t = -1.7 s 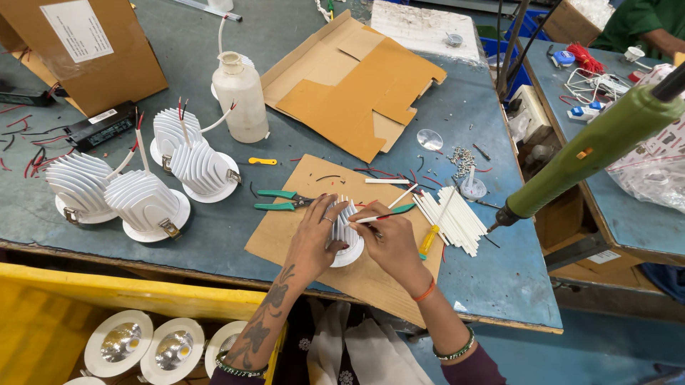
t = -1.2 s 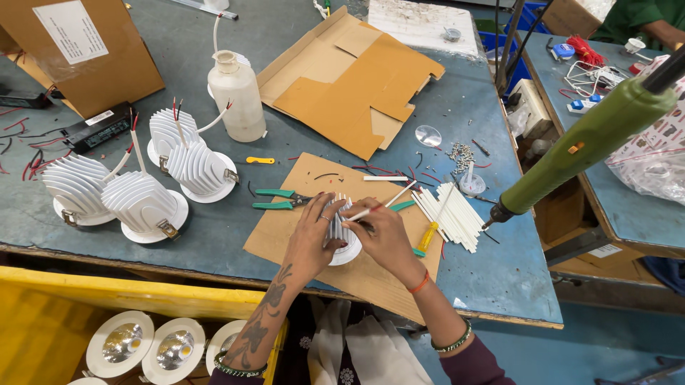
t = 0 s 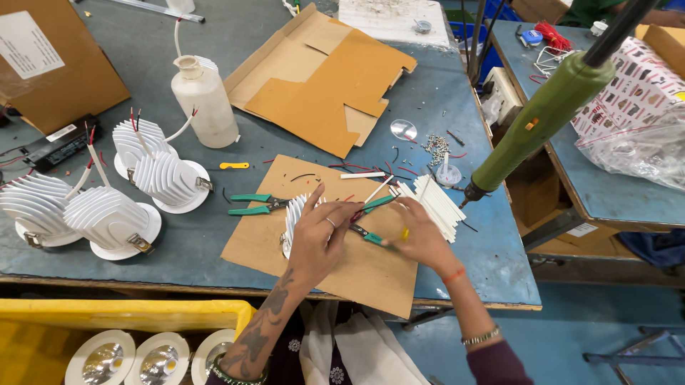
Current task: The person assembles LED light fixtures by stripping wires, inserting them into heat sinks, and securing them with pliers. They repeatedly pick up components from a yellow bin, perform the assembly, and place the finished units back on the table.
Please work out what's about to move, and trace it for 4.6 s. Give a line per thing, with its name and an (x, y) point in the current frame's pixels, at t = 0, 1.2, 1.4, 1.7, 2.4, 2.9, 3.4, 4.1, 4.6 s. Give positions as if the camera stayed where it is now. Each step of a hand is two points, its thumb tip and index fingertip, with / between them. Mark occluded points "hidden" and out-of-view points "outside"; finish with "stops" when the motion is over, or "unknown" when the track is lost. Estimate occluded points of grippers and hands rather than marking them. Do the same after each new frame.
green-handled wire stripper: (369, 221) (389, 220) (385, 234) (385, 238) (380, 241) (376, 246) (381, 241) (380, 243) (406, 231)
left hand: (347, 219)/(358, 203) (347, 227)/(345, 220) (342, 234)/(349, 218) (346, 236)/(356, 222) (350, 241)/(358, 229) (351, 234)/(355, 223) (351, 240)/(359, 228) (350, 241)/(358, 231) (353, 240)/(362, 227)
right hand: (388, 241)/(394, 207) (388, 235)/(400, 206) (388, 250)/(399, 216) (380, 258)/(400, 215) (371, 260)/(399, 213) (373, 268)/(375, 251) (372, 262)/(399, 208) (373, 263)/(396, 227) (389, 240)/(389, 227)

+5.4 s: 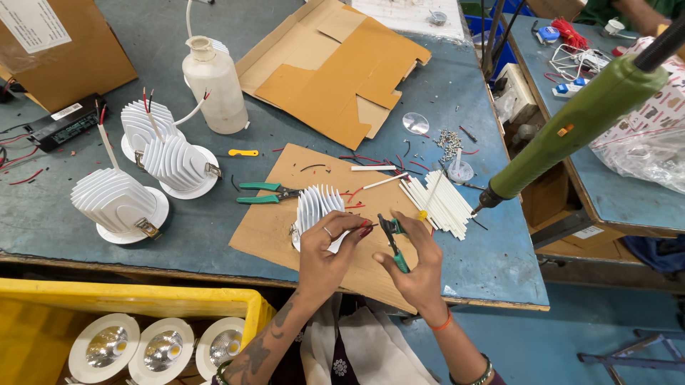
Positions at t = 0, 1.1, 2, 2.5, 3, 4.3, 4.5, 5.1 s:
green-handled wire stripper: (393, 238) (389, 241) (393, 242) (400, 230) (404, 248) (394, 249) (393, 249) (428, 220)
left hand: (360, 232)/(364, 223) (356, 233)/(362, 224) (359, 230)/(364, 219) (358, 235)/(364, 224) (360, 242)/(365, 232) (358, 239)/(366, 227) (357, 237)/(364, 226) (349, 244)/(371, 217)
right hand: (374, 255)/(395, 216) (374, 252)/(402, 224) (383, 252)/(392, 233) (403, 226)/(404, 218) (389, 270)/(416, 227) (380, 259)/(403, 233) (381, 261)/(401, 234) (424, 231)/(420, 221)

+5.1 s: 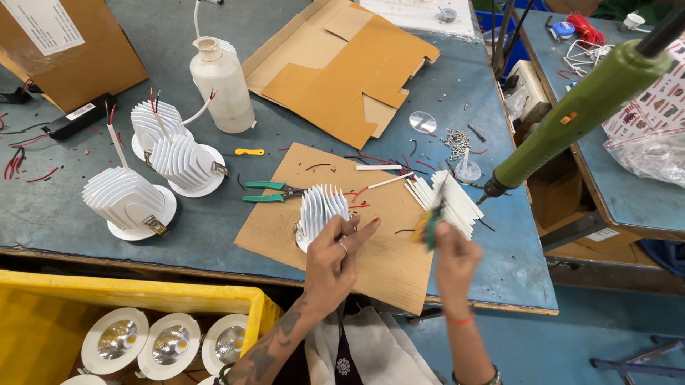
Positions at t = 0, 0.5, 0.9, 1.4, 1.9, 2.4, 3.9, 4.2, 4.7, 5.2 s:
white finned LED downlight: (323, 214) (331, 215) (337, 213) (159, 190) (38, 168) (62, 165) (48, 174) stops
green-handled wire stripper: (433, 219) (393, 224) (388, 230) (393, 228) (388, 229) (386, 235) (352, 243) stops
left hand: (352, 242)/(374, 215) (367, 246)/(313, 178) (353, 225)/(313, 171) (186, 192)/(107, 142) (60, 156)/outside (88, 156)/outside outside/(199, 379) outside outside outside
right hand: (428, 230)/(425, 220) (389, 232)/(386, 223) (381, 236)/(383, 226) (385, 236)/(386, 226) (382, 237)/(384, 226) (380, 241)/(383, 227) (353, 257)/(370, 232) (355, 255)/(370, 231) (357, 253)/(372, 230) (362, 253)/(372, 235)

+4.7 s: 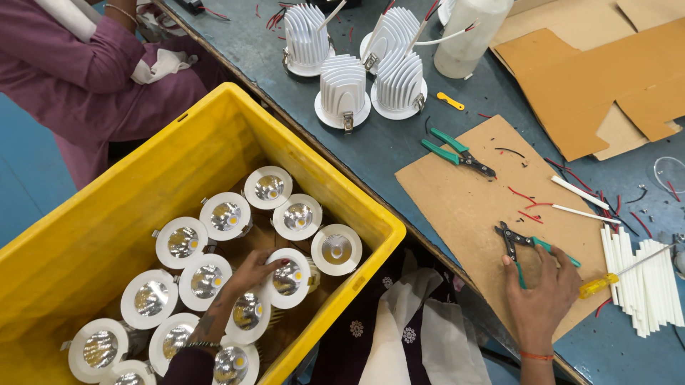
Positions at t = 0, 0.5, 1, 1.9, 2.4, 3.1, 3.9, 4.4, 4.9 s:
white finned LED downlight: (288, 279) (284, 280) (290, 267) (515, 246) (487, 222) (508, 232) (489, 224) (483, 215) (490, 215)
green-handled wire stripper: (519, 246) (521, 248) (571, 269) stops
left hand: (287, 262)/(289, 256) (268, 259)/(276, 258) (285, 235)/(304, 229) (478, 276)/(548, 232) (474, 242)/(503, 190) (493, 255)/(541, 221) (508, 273)/(543, 276) (505, 266)/(513, 259) (512, 260)/(540, 259)
right hand: (505, 261)/(537, 251) (510, 264)/(533, 255) (425, 305)/(467, 253) (527, 257)/(541, 242) (512, 250)/(519, 224) (618, 302)/(621, 295) (656, 324)/(658, 324) (680, 310)/outside outside

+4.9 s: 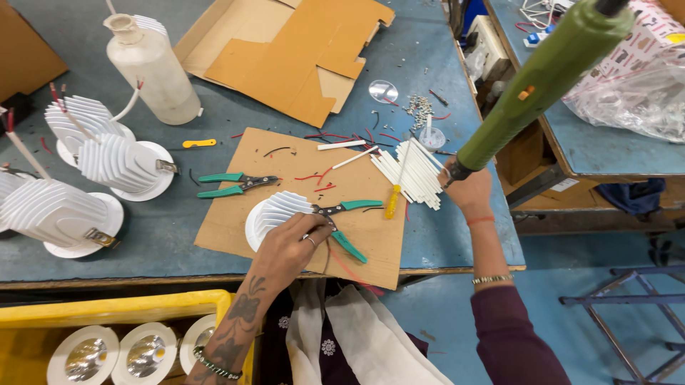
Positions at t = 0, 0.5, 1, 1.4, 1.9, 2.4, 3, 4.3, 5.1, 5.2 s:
white finned LED downlight: (278, 219) (270, 223) (267, 225) (271, 233) (264, 229) (267, 229) (268, 230) (264, 226) (277, 226) (278, 224)
white insulating sleeve tube: hidden (430, 233) (398, 221) (395, 186) (466, 183) (452, 186) (446, 185) (359, 201) (336, 206) (339, 206)
left hand: (316, 242)/(329, 225) (319, 229)/(327, 213) (328, 229)/(333, 216) (317, 190)/(323, 184) (336, 205)/(340, 200) (337, 209)/(343, 201) (340, 211)/(345, 202) (324, 225)/(323, 206) (321, 238)/(309, 193) (321, 237)/(309, 193)
right hand: (444, 173)/(449, 172) (396, 233)/(397, 228) (339, 222)/(337, 215) (362, 183)/(361, 170) (422, 185)/(422, 179) (417, 188)/(415, 180) (416, 189)/(412, 181) (332, 213)/(331, 206) (316, 218)/(317, 207) (320, 216)/(319, 209)

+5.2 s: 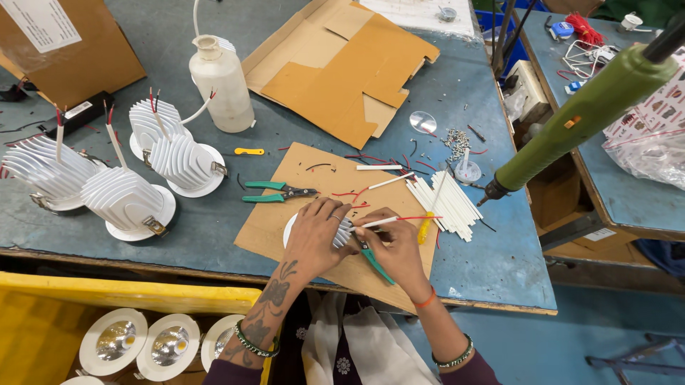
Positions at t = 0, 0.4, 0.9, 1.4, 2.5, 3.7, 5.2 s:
green-handled wire stripper: (372, 260) (372, 260) (372, 260) (390, 246) (412, 236) (409, 245) (412, 240)
left hand: (354, 252)/(348, 207) (352, 253)/(347, 207) (355, 247)/(349, 207) (388, 234)/(398, 218) (368, 228)/(375, 213) (375, 240)/(387, 226) (374, 229)/(377, 225)
right hand: (357, 231)/(356, 224) (353, 231)/(353, 222) (354, 231)/(355, 223) (397, 246)/(408, 217) (397, 253)/(411, 222) (389, 268)/(422, 216) (393, 254)/(413, 223)

